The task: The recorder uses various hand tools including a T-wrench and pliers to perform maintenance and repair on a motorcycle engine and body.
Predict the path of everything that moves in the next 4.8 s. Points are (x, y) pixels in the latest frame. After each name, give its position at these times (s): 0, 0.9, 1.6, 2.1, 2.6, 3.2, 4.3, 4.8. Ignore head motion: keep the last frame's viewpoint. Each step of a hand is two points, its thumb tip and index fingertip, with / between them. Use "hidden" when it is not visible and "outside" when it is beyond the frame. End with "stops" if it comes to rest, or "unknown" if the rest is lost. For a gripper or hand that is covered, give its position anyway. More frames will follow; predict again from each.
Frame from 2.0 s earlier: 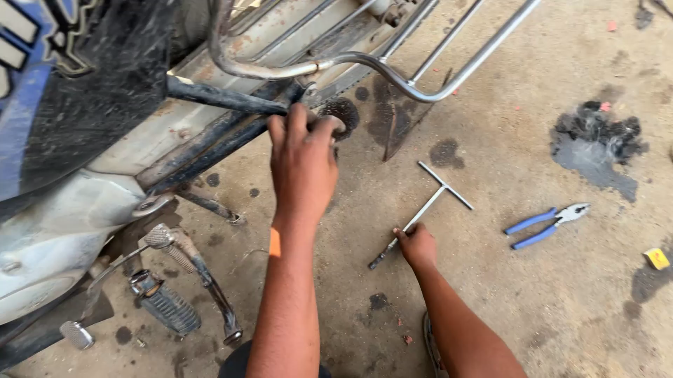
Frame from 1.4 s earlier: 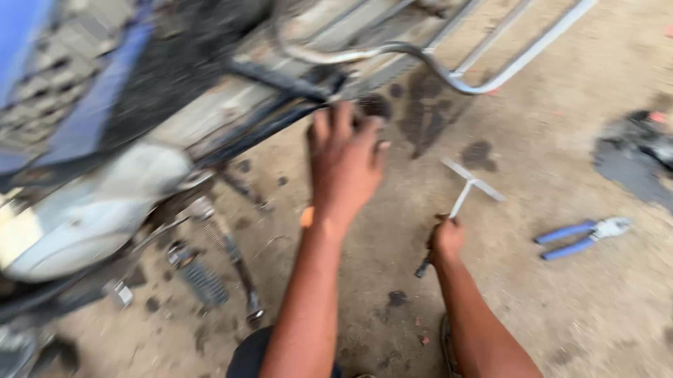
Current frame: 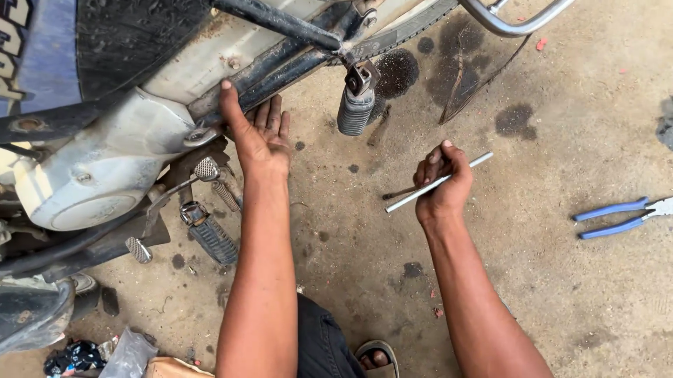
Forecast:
metal T-handle socket wrench: (433, 186) (505, 155) (532, 89) (516, 79) (517, 83) (501, 75) (552, 49) (526, 65)
left hand: (228, 92)/(250, 100) (230, 92)/(253, 97) (229, 88)/(238, 97) (224, 85)/(232, 95) (231, 87)/(230, 88) (222, 92)/(229, 97) (219, 97)/(234, 88) (211, 92)/(220, 86)
right hand: (449, 142)/(438, 161) (507, 133)/(492, 99) (555, 116)/(527, 118) (546, 117)/(516, 117) (535, 111)/(515, 111) (510, 127)/(504, 114) (602, 118)/(596, 111) (586, 118)/(567, 124)

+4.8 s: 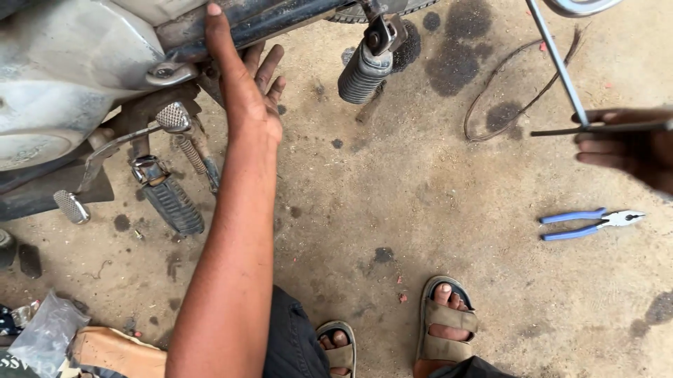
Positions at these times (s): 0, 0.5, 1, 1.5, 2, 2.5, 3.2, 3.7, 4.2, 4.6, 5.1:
metal T-handle socket wrench: (554, 55) (591, 59) (565, 60) (565, 59) (599, 61) (584, 63) (553, 77) (590, 101) (595, 96) (592, 90) (588, 87)
left hand: (215, 21)/(215, 18) (218, 28)/(224, 27) (214, 23)/(233, 25) (218, 31)/(231, 32) (223, 32)/(230, 30) (221, 37)/(227, 27) (364, 89)/(392, 130) (585, 96)/(594, 98) (591, 95)/(591, 94) (596, 95)/(593, 91) (591, 90)/(592, 88)
right hand: (604, 120)/(580, 124) (582, 122)/(607, 123) (578, 148)/(557, 142) (580, 142)/(553, 120) (612, 138)/(589, 121) (603, 113)/(597, 114) (568, 121)/(549, 125) (629, 145)/(584, 157) (608, 142)/(581, 165) (627, 145)/(608, 158) (591, 160)/(643, 136)

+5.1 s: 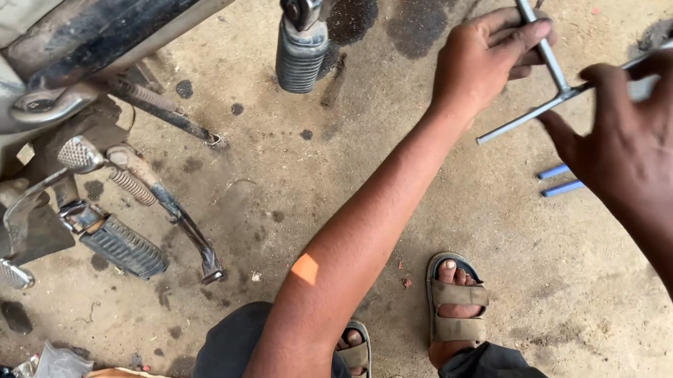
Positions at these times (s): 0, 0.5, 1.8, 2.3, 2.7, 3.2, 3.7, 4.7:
metal T-handle socket wrench: (536, 31) (515, 31) (276, 105) (277, 114) (274, 103) (271, 99) (292, 116) (331, 144)
left hand: (541, 34)/(543, 30) (542, 43)/(522, 61) (65, 38)/(87, 29) (94, 31)/(114, 32) (95, 35)/(107, 24) (97, 38)/(111, 33) (96, 42)/(114, 25) (100, 47)/(146, 28)
right hand: (550, 117)/(604, 81) (514, 109)/(555, 98) (297, 142)/(278, 138) (304, 145)/(285, 144) (306, 140)/(289, 141) (309, 140)/(293, 144) (313, 147)/(296, 153) (370, 169)/(366, 168)

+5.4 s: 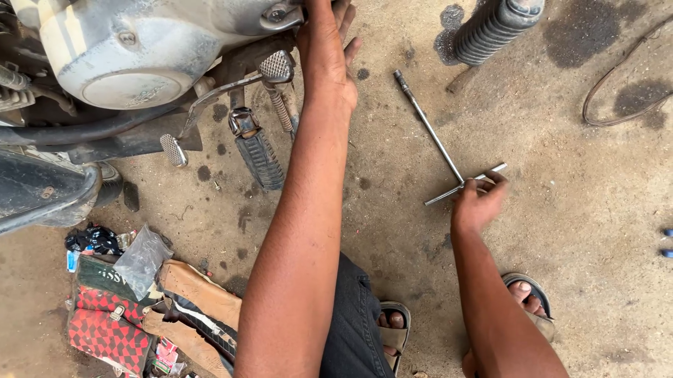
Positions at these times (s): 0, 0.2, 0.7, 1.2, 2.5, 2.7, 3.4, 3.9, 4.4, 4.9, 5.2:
metal T-handle socket wrench: (436, 141) (437, 140) (436, 148) (433, 148) (441, 142) (440, 140) (430, 133) (473, 140) (409, 160) (441, 148) (438, 139)
small rusty bolt: hidden hidden hidden hidden (399, 177) (402, 168) hidden hidden (430, 145) stops
left hand: outside outside/(325, 0) (46, 254)/(102, 215) (162, 276)/(181, 262) (401, 186)/(413, 152) (407, 185)/(407, 153) (437, 164)/(455, 146) (449, 168)/(452, 152) (425, 86)/(398, 83) (414, 34)/(440, 64) (422, 35)/(435, 59)
right hand: (470, 186)/(486, 173) (469, 184)/(475, 174) (476, 185)/(475, 180) (475, 186)/(474, 181) (463, 181)/(465, 176) (461, 180)/(463, 175) (457, 183)/(465, 174) (474, 176)/(472, 172) (443, 222)/(412, 183) (435, 222)/(424, 188) (437, 208)/(422, 173)

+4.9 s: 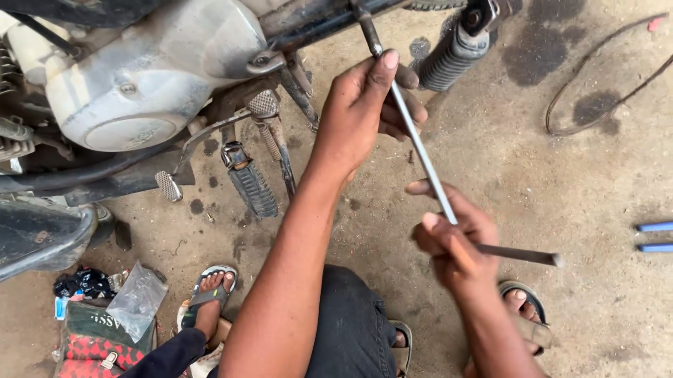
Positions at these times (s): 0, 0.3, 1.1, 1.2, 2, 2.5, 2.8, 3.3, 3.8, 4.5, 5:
metal T-handle socket wrench: (423, 154) (419, 147) (405, 152) (403, 153) (407, 158) (395, 162) (408, 124) (417, 144) (392, 157) (408, 160) (407, 154)
left hand: (388, 57)/(414, 82) (396, 58)/(409, 77) (373, 46)/(398, 76) (372, 45)/(398, 75) (388, 61)/(363, 53) (609, 311)/(573, 227) (475, 150)/(452, 154) (404, 66)/(423, 89) (366, 50)/(388, 48) (354, 31)/(392, 24) (358, 35)/(393, 26)
right hand: (425, 223)/(411, 193) (425, 209)/(408, 179) (414, 220)/(395, 189) (411, 221)/(393, 189) (423, 227)/(394, 198) (396, 224)/(378, 217) (434, 221)/(437, 185) (423, 259)/(431, 156) (490, 247)/(487, 167) (474, 196)/(486, 129) (437, 207)/(426, 154)

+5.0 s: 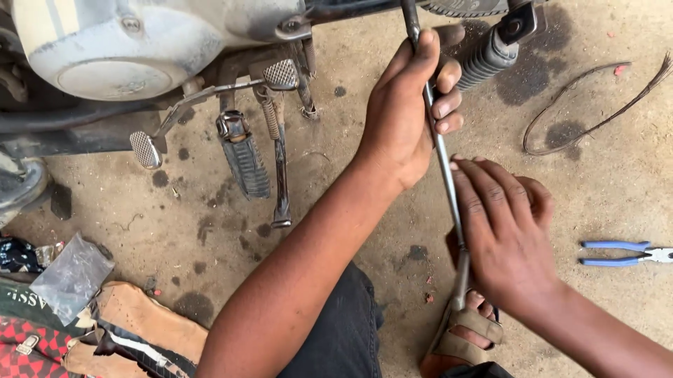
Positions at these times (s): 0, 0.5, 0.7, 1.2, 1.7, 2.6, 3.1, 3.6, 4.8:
metal T-handle socket wrench: (444, 166) (458, 171) (451, 172) (453, 168) (465, 168) (449, 174) (453, 181) (444, 177) (426, 178)
left hand: (427, 36)/(460, 35) (441, 35)/(475, 36) (436, 36)/(469, 35) (437, 35)/(467, 39) (446, 30)/(475, 36) (452, 37)/(471, 35) (445, 27)/(452, 46) (434, 15)/(439, 30) (416, 16)/(421, 30)
right hand: (452, 220)/(459, 168) (423, 281)/(430, 202) (445, 294)/(445, 219) (453, 240)/(413, 210) (499, 272)/(563, 254) (454, 277)/(489, 254) (538, 279)/(452, 280) (513, 266)/(441, 232) (414, 219)/(442, 254)

